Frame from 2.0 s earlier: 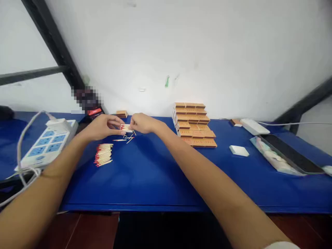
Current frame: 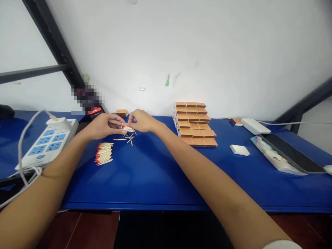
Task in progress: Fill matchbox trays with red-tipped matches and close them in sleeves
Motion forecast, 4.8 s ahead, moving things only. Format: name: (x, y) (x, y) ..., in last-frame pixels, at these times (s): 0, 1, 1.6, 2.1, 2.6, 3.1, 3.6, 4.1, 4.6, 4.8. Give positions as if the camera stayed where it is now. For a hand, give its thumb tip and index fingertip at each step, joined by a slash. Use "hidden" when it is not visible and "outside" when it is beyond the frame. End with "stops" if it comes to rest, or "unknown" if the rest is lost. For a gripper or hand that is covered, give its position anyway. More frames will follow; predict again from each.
white matchbox tray filled with matches: (128, 129) (127, 128) (121, 121) (122, 123) (122, 123) (123, 124) (129, 128) (121, 121) stops
wooden match: (131, 142) (131, 142) (131, 142) (142, 141) stops
left hand: (128, 134)/(126, 125) (127, 133)/(125, 125) (124, 127)/(117, 122) (124, 128)/(118, 122) (125, 128)/(118, 123) (126, 130)/(119, 124) (130, 134)/(127, 126) (124, 126)/(117, 121) stops
right hand: (127, 125)/(129, 126) (128, 126)/(132, 126) (127, 143)/(134, 141) (140, 143)/(141, 141) (135, 140)/(140, 140) (143, 139)/(147, 138) (128, 125)/(130, 126) (129, 131)/(135, 128) (130, 135)/(136, 128) (132, 129)/(137, 125)

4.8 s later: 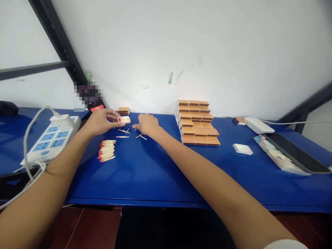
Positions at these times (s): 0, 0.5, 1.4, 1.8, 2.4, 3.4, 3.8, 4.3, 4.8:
white matchbox tray filled with matches: (124, 120) (124, 120) (126, 123) (128, 125) (128, 123) (120, 117) (121, 117) (120, 120) (127, 126)
red-tipped match: (135, 129) (135, 129) (133, 121) hidden hidden hidden hidden hidden hidden
red-tipped match: (127, 131) (127, 131) (127, 131) (127, 131) (127, 131) (123, 125) (125, 125) (128, 124) hidden
left hand: (126, 125)/(119, 119) (126, 125)/(119, 120) (128, 129)/(122, 123) (129, 130)/(126, 122) (128, 129)/(125, 122) (124, 122)/(116, 117) (123, 122)/(116, 117) (124, 125)/(117, 121) (128, 132)/(126, 123)
right hand: (134, 127)/(139, 123) (135, 129)/(140, 125) (135, 122)/(137, 122) (129, 123)/(130, 122) (127, 117)/(133, 119) (126, 127)/(128, 126) (121, 130)/(125, 129) (129, 125)/(135, 128) (128, 122)/(132, 124)

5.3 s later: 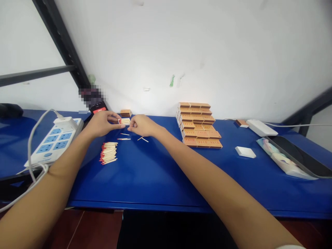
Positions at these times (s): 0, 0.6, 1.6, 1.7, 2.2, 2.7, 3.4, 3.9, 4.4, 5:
white matchbox tray filled with matches: (124, 122) (123, 121) (123, 122) (122, 122) (123, 122) (124, 123) (130, 129) (131, 130) (131, 130) (131, 125)
left hand: (128, 128)/(122, 122) (125, 126)/(119, 121) (125, 127)/(120, 122) (124, 127)/(119, 122) (126, 127)/(119, 123) (127, 128)/(120, 124) (131, 134)/(129, 127) (131, 136)/(130, 127) (131, 135)/(130, 127) (131, 131)/(128, 124)
right hand: (130, 128)/(132, 129) (123, 137)/(128, 139) (125, 134)/(125, 135) (125, 135)/(124, 135) (128, 137)/(131, 139) (128, 140)/(131, 140) (133, 127)/(134, 128) (133, 126)/(134, 128) (132, 126)/(134, 128) (131, 134)/(133, 128)

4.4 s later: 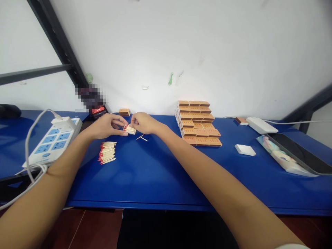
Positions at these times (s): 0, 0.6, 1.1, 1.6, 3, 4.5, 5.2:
white matchbox tray filled with matches: (130, 129) (129, 125) (151, 129) (165, 136) (169, 126) (169, 131) (173, 141)
orange matchbox sleeve: (124, 110) (124, 110) (124, 110) (127, 110) (154, 127) (156, 130) (162, 137)
left hand: (130, 135)/(128, 126) (129, 130)/(127, 123) (129, 113)/(125, 107) (129, 115)/(124, 112) (155, 136)/(153, 125) (156, 137)/(153, 125) (162, 144)/(159, 131)
right hand: (131, 125)/(133, 127) (129, 133)/(132, 127) (153, 136)/(153, 132) (169, 143)/(168, 135) (170, 133)/(173, 125) (169, 137)/(170, 126) (171, 133)/(172, 134)

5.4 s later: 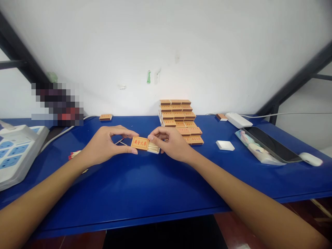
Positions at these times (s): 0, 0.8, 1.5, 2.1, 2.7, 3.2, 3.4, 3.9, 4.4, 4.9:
white matchbox tray filled with matches: (153, 147) (152, 145) (152, 145) (151, 137) (151, 137) (151, 139) (152, 140) (152, 139) (153, 141) (152, 138)
orange matchbox sleeve: (140, 143) (140, 142) (140, 141) (137, 135) stops
left hand: (139, 152)/(138, 137) (137, 150)/(137, 135) (138, 150)/(137, 135) (136, 144)/(134, 131) stops
right hand: (147, 138)/(149, 141) (153, 140)/(147, 141) (149, 142)/(151, 140) (156, 126)/(152, 130) (154, 128)/(153, 131) (155, 132)/(156, 135) (156, 130)/(158, 133) (156, 130)/(158, 134) (154, 132)/(155, 136) (154, 130)/(151, 134)

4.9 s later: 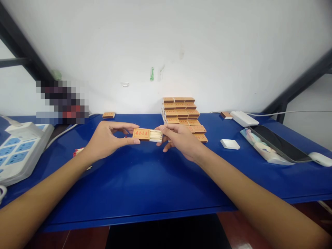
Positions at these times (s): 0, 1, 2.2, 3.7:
orange matchbox sleeve: (142, 134) (146, 138) (176, 114) (184, 119)
left hand: (140, 142)/(139, 127) (146, 145)/(142, 130) (143, 140)/(142, 128) (175, 122)/(161, 130)
right hand: (158, 127)/(155, 132) (155, 125)/(154, 131) (178, 120)/(177, 111) (202, 116)/(208, 129)

